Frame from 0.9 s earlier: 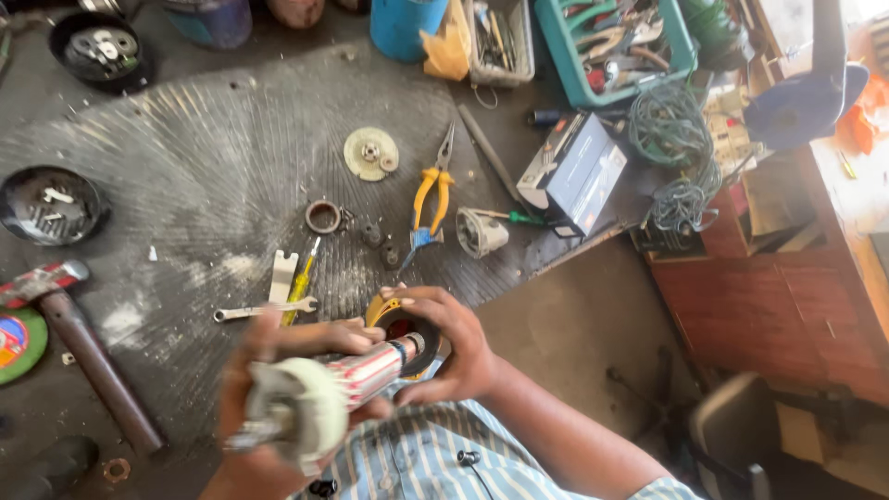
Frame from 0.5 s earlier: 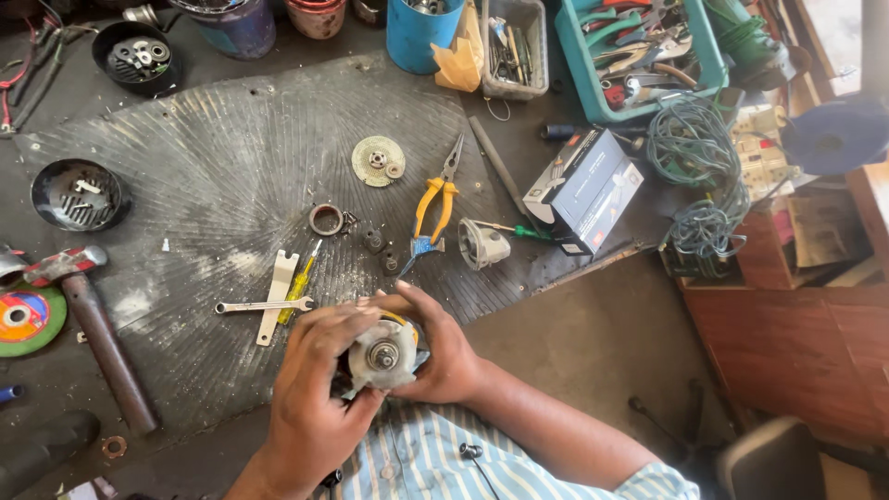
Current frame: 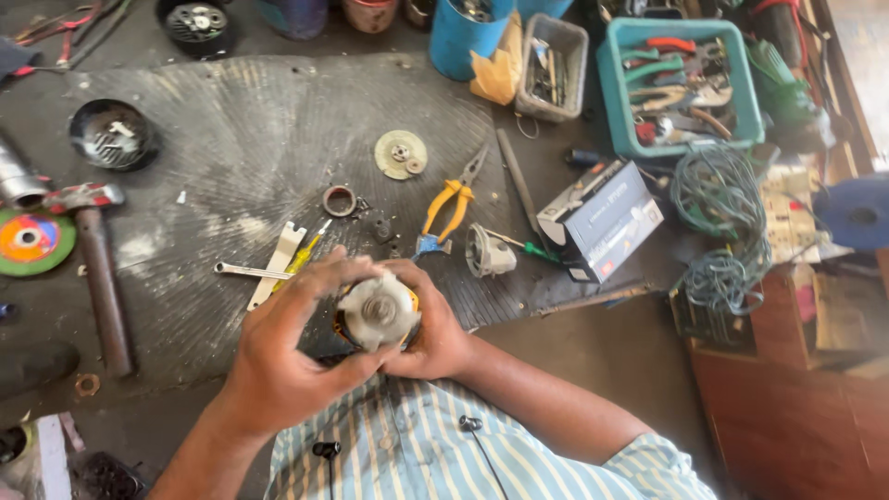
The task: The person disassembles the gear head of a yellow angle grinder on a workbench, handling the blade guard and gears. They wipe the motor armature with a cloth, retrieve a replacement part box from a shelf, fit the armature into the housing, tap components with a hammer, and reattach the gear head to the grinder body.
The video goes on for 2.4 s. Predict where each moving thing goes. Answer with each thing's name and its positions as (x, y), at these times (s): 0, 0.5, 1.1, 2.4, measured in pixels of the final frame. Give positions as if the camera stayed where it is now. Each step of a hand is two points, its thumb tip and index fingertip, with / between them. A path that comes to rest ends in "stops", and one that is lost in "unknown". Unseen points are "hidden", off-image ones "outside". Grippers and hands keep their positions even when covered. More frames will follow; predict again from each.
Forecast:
motor armature with white fan: (378, 311) (386, 284) (382, 139) (426, 288)
yellow angle grinder housing: (382, 325) (383, 300) (386, 248) (425, 347)
left hand: (389, 355)/(359, 269) (382, 346)/(379, 258) (373, 166)/(376, 142) (431, 378)/(405, 310)
right hand: (371, 358)/(383, 268) (380, 329)/(380, 247) (399, 181)/(392, 137) (484, 309)/(412, 237)

